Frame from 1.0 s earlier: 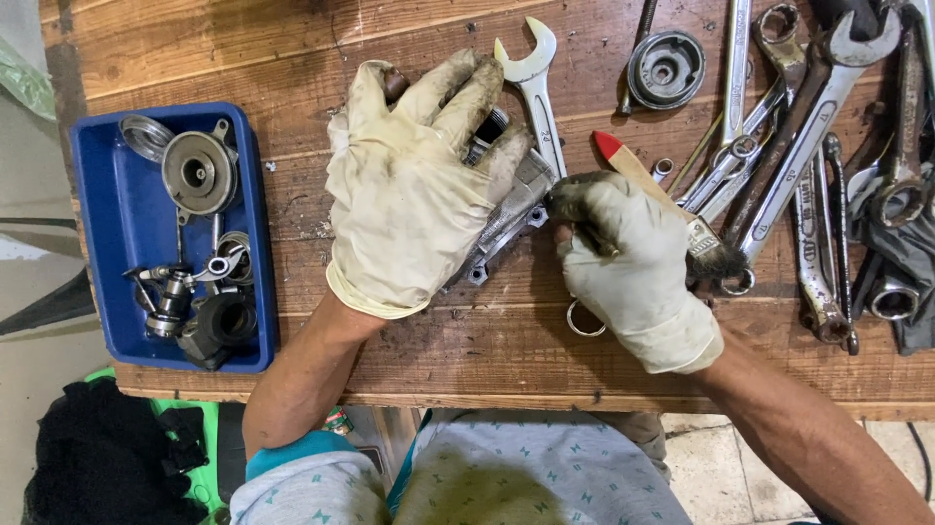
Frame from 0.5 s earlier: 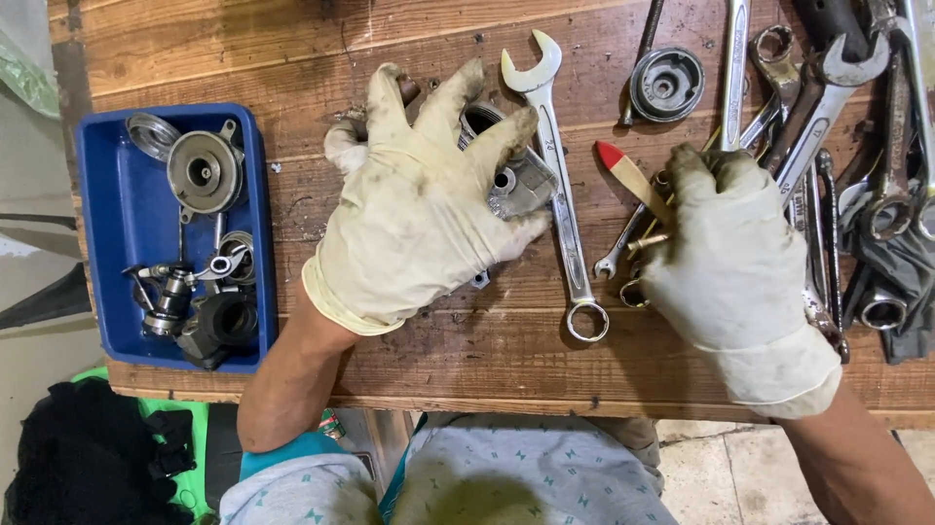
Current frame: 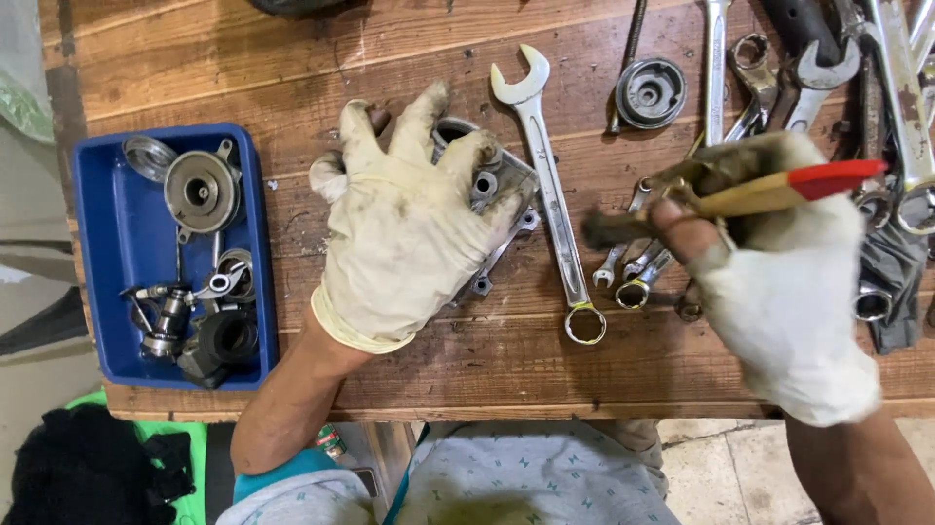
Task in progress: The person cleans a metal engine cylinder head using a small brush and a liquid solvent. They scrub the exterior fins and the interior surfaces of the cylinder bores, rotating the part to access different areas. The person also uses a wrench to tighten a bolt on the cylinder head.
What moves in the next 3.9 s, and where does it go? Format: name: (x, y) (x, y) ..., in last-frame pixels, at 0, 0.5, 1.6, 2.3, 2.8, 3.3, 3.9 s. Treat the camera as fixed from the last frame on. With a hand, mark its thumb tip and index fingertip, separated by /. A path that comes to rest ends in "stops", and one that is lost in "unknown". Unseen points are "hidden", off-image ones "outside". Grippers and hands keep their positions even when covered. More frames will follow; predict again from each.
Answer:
small wooden brush with red tip: (735, 198) (620, 212) (703, 101) (650, 154) stops
metal engine cylinder head: (482, 190) (502, 195) (518, 220) (515, 223) (519, 220) (525, 231) (524, 233)
thin wooden stick: (620, 223) (595, 197) (599, 177) hidden hidden (604, 224) (562, 220)
left hand: (519, 204)/(477, 154) (507, 189)/(481, 136) (518, 260)/(524, 181) (510, 260)/(521, 189) (523, 264)/(524, 188) (525, 293)/(527, 206) (526, 265)/(527, 204)
right hand: (666, 210)/(713, 172) (591, 220)/(586, 239) (637, 161)/(664, 169) (637, 100)/(625, 113) (583, 136)/(577, 135) (614, 257)/(591, 190) (588, 261)/(545, 205)

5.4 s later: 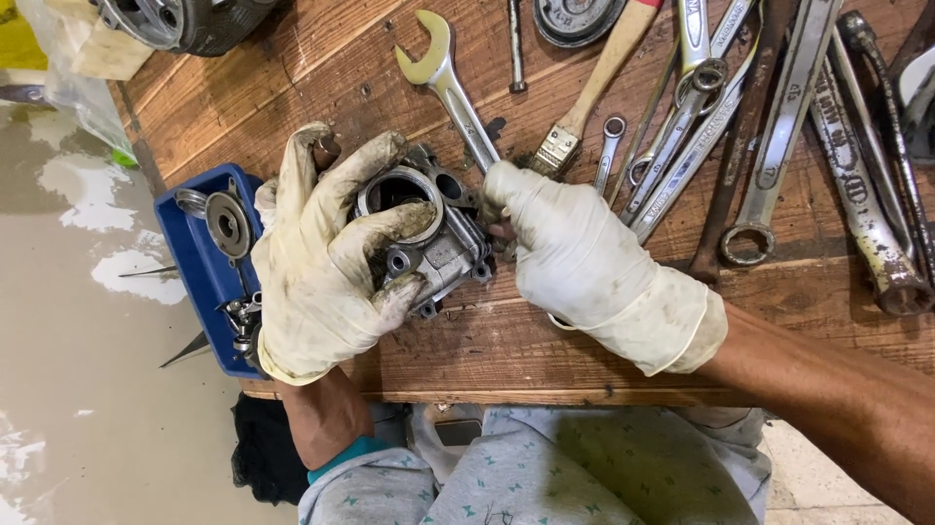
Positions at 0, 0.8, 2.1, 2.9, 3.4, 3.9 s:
thin wooden stick: hidden hidden (487, 246) (502, 219) (505, 229) (511, 220)
right hand: (534, 241)/(472, 204) (530, 244)/(469, 196) (527, 258)/(471, 222) (538, 249)/(464, 200) (522, 254)/(467, 218) (533, 243)/(474, 210)

